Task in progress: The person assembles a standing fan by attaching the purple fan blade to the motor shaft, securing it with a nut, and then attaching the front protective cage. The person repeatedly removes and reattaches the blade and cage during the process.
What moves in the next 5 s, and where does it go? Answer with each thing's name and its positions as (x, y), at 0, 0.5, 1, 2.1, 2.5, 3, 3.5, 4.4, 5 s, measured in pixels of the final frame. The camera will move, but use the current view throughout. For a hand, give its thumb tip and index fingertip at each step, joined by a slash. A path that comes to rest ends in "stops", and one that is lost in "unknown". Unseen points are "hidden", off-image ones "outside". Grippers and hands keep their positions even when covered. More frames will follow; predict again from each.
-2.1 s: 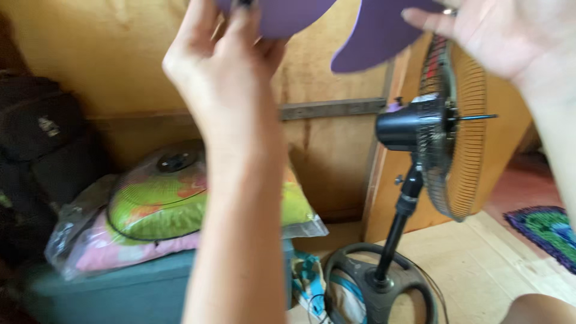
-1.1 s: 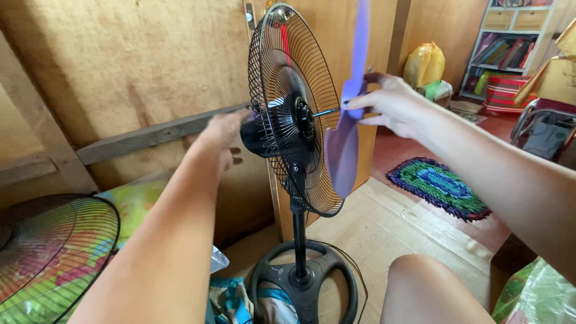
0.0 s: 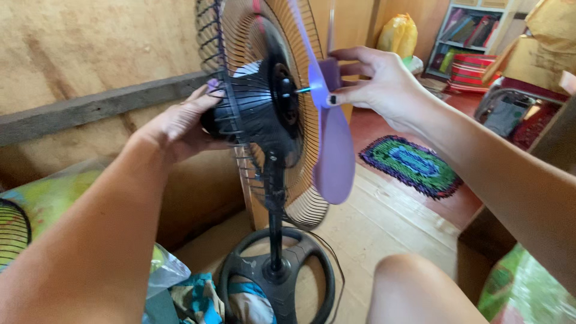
purple three-blade fan propeller: (324, 85) (313, 84) (306, 93) (312, 99) stops
left hand: (224, 91)/(227, 82) (223, 90)/(231, 89) (79, 31)/(153, 67) outside/(230, 46) (198, 18)/(249, 67) outside/(103, 100) outside outside unknown
right hand: (335, 97)/(329, 55) (321, 89)/(320, 62) (304, 91)/(314, 104) (495, 4)/(378, 89) outside/(393, 83) outside/(273, 11) (56, 74)/(11, 126) (29, 203)/(22, 200) outside

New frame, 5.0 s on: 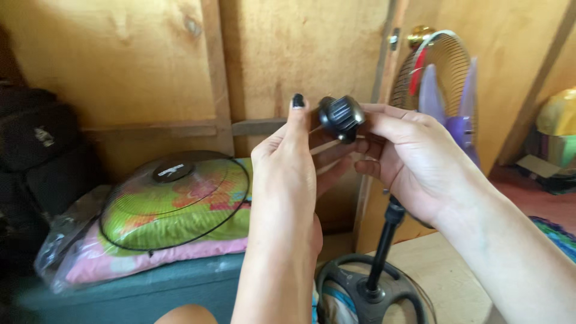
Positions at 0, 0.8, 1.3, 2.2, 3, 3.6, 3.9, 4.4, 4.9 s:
black ribbed blade nut: (341, 118) (419, 132) (343, 129) (519, 138) (470, 134) (465, 137) (465, 134) (467, 134) (461, 138)
left hand: (302, 106)/(336, 115) (364, 130)/(387, 127) (301, 136)/(326, 119) (410, 124)/(396, 107) (412, 137)/(401, 105) (412, 136)/(402, 105) (413, 138)/(402, 109) (416, 138)/(400, 110) (415, 149)/(403, 119)
right hand: (368, 116)/(349, 112) (419, 129)/(398, 112) (353, 141)/(357, 78) (514, 152)/(507, 127) (461, 144)/(457, 130) (468, 132)/(475, 131) (464, 136)/(462, 128) (471, 135)/(465, 133) (467, 138)/(462, 143)

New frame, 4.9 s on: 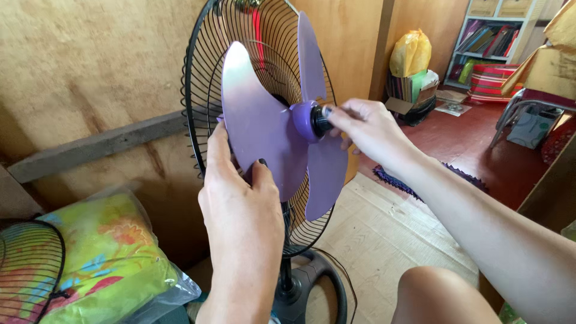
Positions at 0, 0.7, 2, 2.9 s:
left hand: (255, 162)/(225, 118) (253, 165)/(231, 123) (257, 182)/(233, 146) (265, 190)/(235, 159)
right hand: (330, 114)/(330, 118) (334, 112)/(337, 109) (317, 113)/(325, 124) (317, 120)/(326, 125)

